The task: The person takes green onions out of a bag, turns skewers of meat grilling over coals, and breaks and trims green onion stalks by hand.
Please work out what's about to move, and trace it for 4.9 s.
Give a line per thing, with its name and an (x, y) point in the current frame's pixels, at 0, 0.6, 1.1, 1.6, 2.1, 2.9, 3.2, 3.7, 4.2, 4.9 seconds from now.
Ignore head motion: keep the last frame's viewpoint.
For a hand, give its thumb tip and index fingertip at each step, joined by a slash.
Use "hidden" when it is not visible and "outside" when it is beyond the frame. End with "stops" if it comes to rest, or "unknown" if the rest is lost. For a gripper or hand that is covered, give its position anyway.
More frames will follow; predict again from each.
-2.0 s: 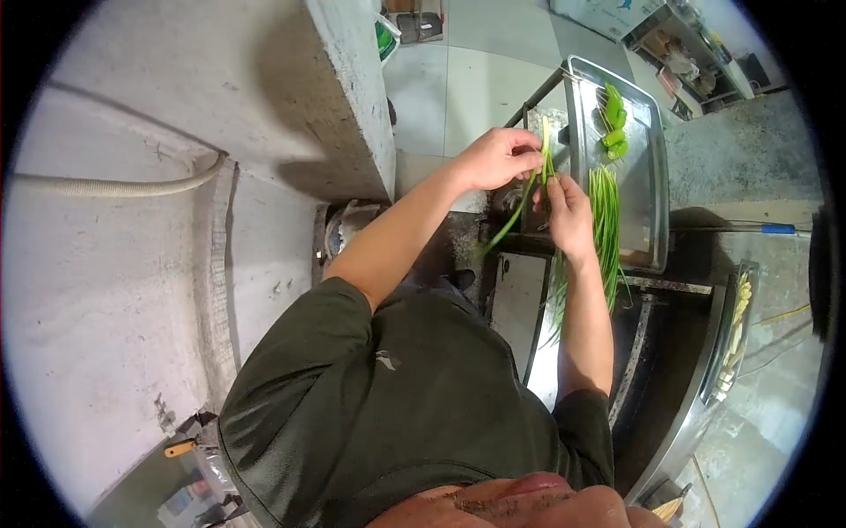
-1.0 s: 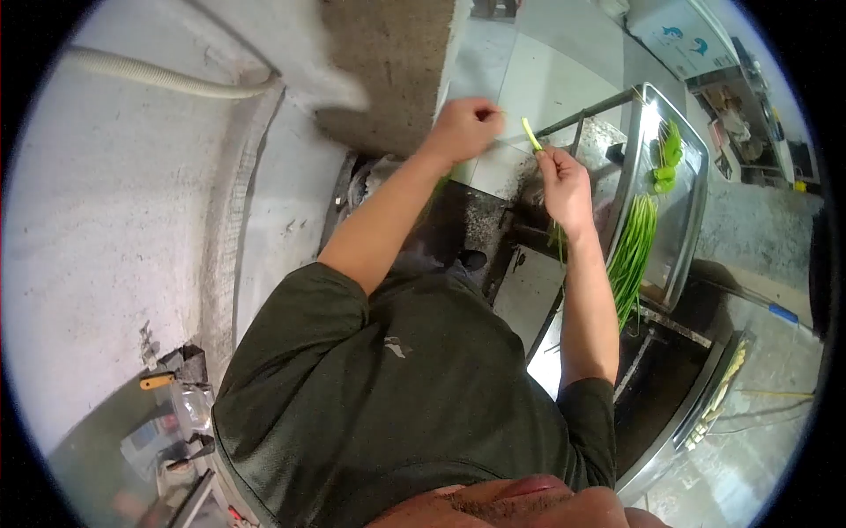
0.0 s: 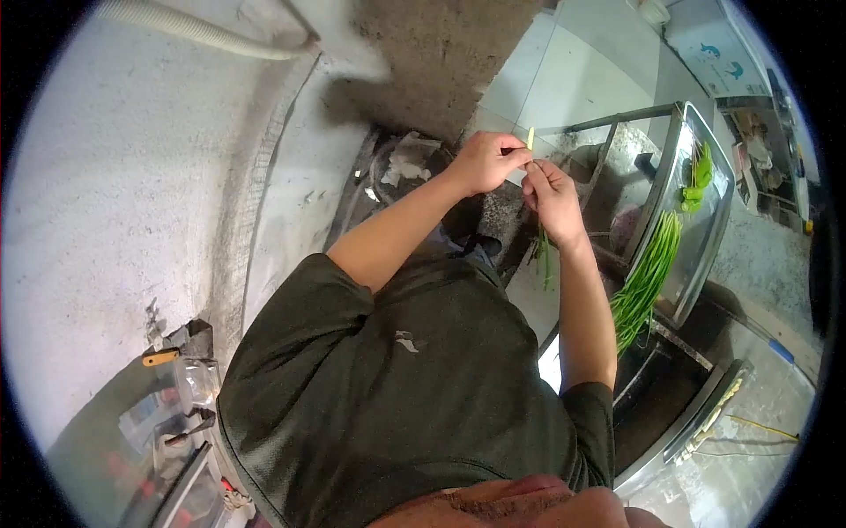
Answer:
green onion stalk: (530, 156) (534, 165) (529, 174) (589, 195) (627, 212) (668, 212) (634, 185) (608, 161) (614, 160) (620, 165)
green onion stalk: hidden hidden hidden hidden (682, 245) (684, 233) (655, 205) (632, 185) (639, 191) (630, 197)
left hand: (526, 156)/(523, 155) (517, 139)/(513, 136) (481, 147)/(485, 155) (606, 171)/(596, 190) (641, 215)/(640, 219) (685, 227)/(688, 230) (654, 198)/(657, 205) (630, 176)/(632, 180) (639, 177)/(638, 178) (635, 173)/(634, 186)
right hand: (531, 165)/(520, 175) (535, 176)/(520, 186) (529, 186)/(517, 195) (682, 257)/(683, 258) (682, 250)/(676, 249) (680, 243)/(680, 237) (652, 219)/(652, 211) (628, 200)/(629, 196) (640, 203)/(646, 204) (627, 213)/(630, 208)

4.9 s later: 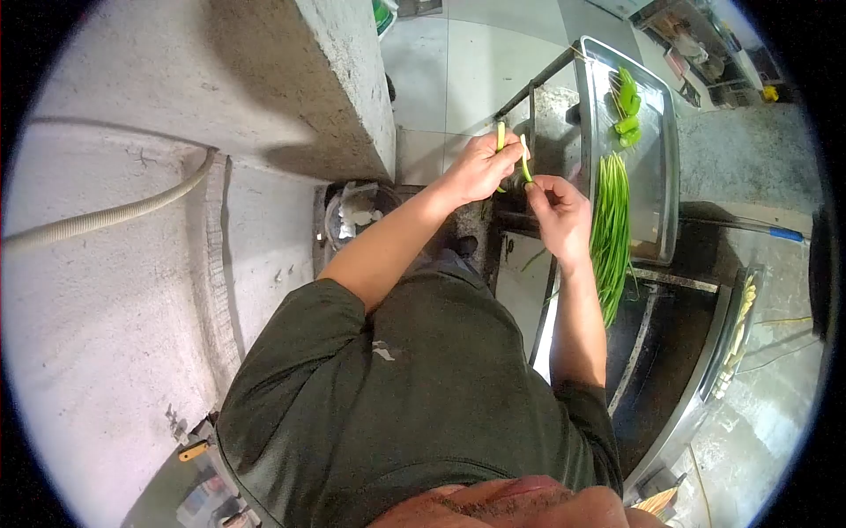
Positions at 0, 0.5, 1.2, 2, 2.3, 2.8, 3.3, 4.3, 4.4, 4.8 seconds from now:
green onion stalk: hidden hidden hidden hidden hidden hidden (626, 184) (449, 181) (443, 180) (402, 179)
small bunch of green onions: hidden hidden hidden hidden hidden (505, 177) (536, 178) (330, 195) (315, 202) (384, 190)
left hand: (520, 148)/(526, 160) (516, 146)/(518, 157) (527, 156)/(532, 162) (538, 153)/(539, 156) (533, 155)/(532, 168) (521, 161)/(515, 174) (564, 175)/(558, 174) (342, 171)/(342, 179) (330, 175)/(327, 184) (407, 177)/(405, 175)
right hand: (531, 190)/(534, 183) (535, 186)/(529, 186) (537, 178)/(523, 176) (542, 177)/(535, 171) (536, 187)/(529, 188) (611, 185)/(616, 188) (625, 188)/(620, 185) (452, 189)/(452, 194) (444, 188)/(443, 197) (406, 191)/(410, 196)

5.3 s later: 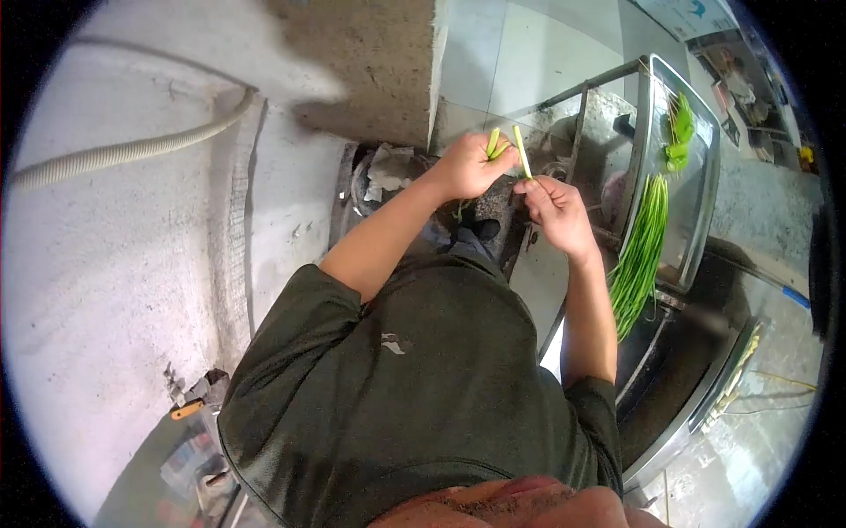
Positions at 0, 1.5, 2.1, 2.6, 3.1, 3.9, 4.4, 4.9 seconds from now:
green onion stalk: (527, 172) (543, 182) (571, 183) (598, 204) (596, 205) (591, 202) (582, 196) (586, 210)
small bunch of green onions: (486, 162) (482, 172) (545, 162) (576, 179) (568, 172) (507, 151) (550, 166) (557, 170)
left hand: (513, 153)/(508, 167) (506, 174)/(496, 173) (567, 142)/(572, 161) (602, 185)/(600, 189) (596, 181)/(590, 187) (537, 134)/(532, 142) (578, 167)/(575, 168) (578, 180)/(573, 179)
right hand: (526, 185)/(518, 195) (553, 180)/(531, 197) (575, 190)/(561, 206) (606, 204)/(592, 216) (605, 206)/(593, 225) (594, 208)/(580, 218) (581, 205)/(582, 202) (584, 220)/(585, 219)

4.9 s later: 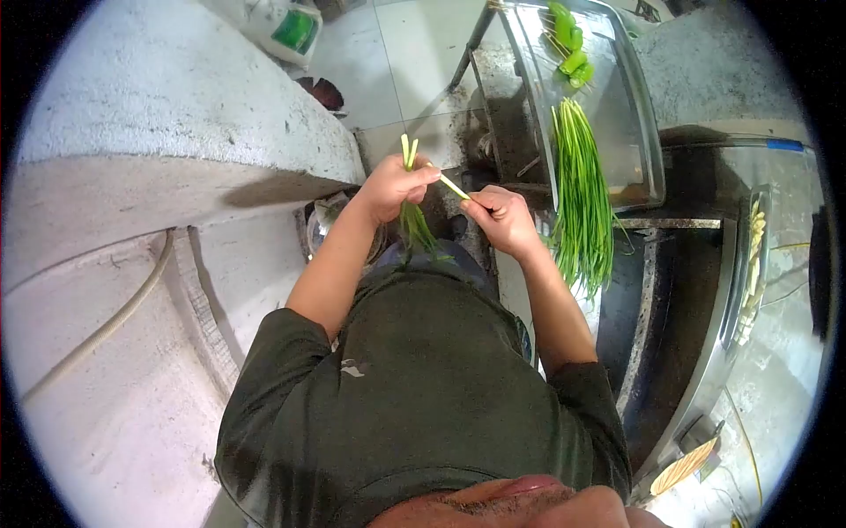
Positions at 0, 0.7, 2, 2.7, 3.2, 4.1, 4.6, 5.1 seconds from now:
green onion stalk: hidden hidden (526, 149) (431, 158) (431, 160) (400, 189) stops
small bunch of green onions: (408, 176) (436, 168) (487, 148) (395, 173) (343, 177) (371, 202) stops
left hand: (436, 172)/(431, 173) (431, 134)/(435, 155) (515, 136)/(523, 135) (423, 157)/(433, 166) (342, 152)/(348, 158) (385, 183)/(395, 182) (395, 193)/(401, 194) (395, 192)/(393, 193)
right hand: (466, 205)/(471, 202) (498, 174)/(503, 166) (525, 161)/(532, 158) (434, 169)/(431, 170) (438, 168)/(441, 170) (403, 200)/(410, 212) (407, 204)/(406, 222) (408, 205)/(410, 220)

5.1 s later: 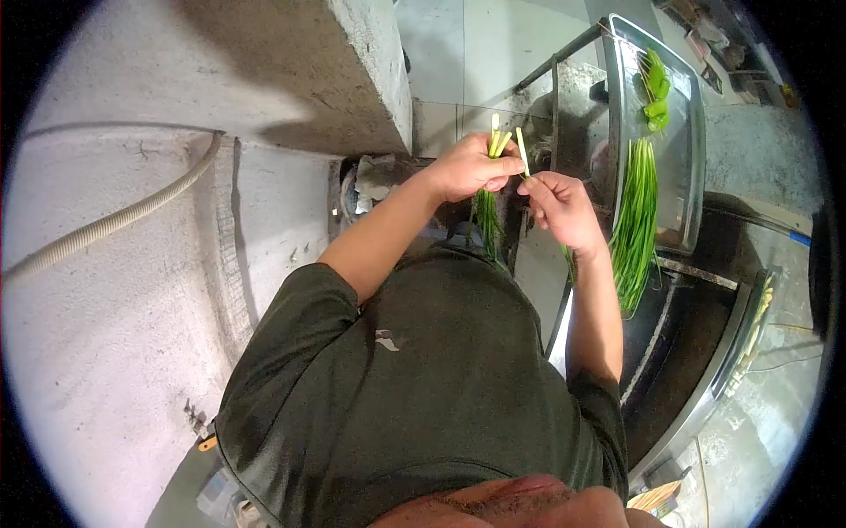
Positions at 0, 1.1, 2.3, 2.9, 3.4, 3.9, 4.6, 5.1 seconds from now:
green onion stalk: hidden hidden hidden hidden (668, 176) (683, 191) (507, 213) (469, 223)
small bunch of green onions: (493, 161) (485, 162) (479, 167) (535, 177) (531, 174) (588, 182) (477, 215) (347, 209)
left hand: (522, 165)/(516, 165) (513, 153)/(514, 157) (491, 136)/(492, 153) (551, 163)/(544, 171) (553, 165)/(545, 170) (615, 185)/(606, 186) (499, 214)/(500, 224) (352, 182)/(356, 179)
right hand: (528, 182)/(521, 196) (534, 182)/(534, 184) (644, 179)/(647, 182) (646, 171)/(647, 176) (666, 178)/(664, 177) (677, 201)/(681, 196) (504, 226)/(510, 217) (469, 232)/(471, 226)

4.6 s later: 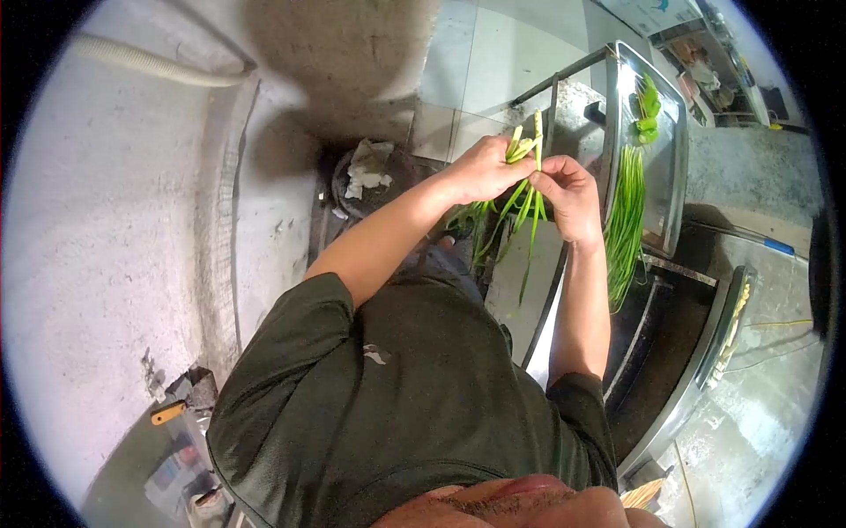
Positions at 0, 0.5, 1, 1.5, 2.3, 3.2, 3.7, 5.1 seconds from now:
green onion stalk: (538, 164) (500, 172) (452, 168) (478, 163) (482, 167) (449, 169) (431, 166) (436, 129)
small bunch of green onions: (510, 162) (377, 148) (422, 169) (444, 167) (355, 141) (337, 149) (400, 167) (417, 157)
left hand: (532, 163)/(530, 174) (390, 121)/(392, 122) (447, 158)/(446, 164) (466, 154)/(468, 163) (370, 114)/(369, 123) (339, 118)/(346, 125) (424, 151)/(429, 158) (443, 151)/(450, 154)
right hand: (534, 175)/(539, 168) (500, 179)/(500, 177) (449, 174)/(449, 171) (476, 172)/(475, 177) (486, 172)/(479, 184) (452, 168)/(450, 179) (432, 162)/(427, 178) (461, 180)/(459, 167)

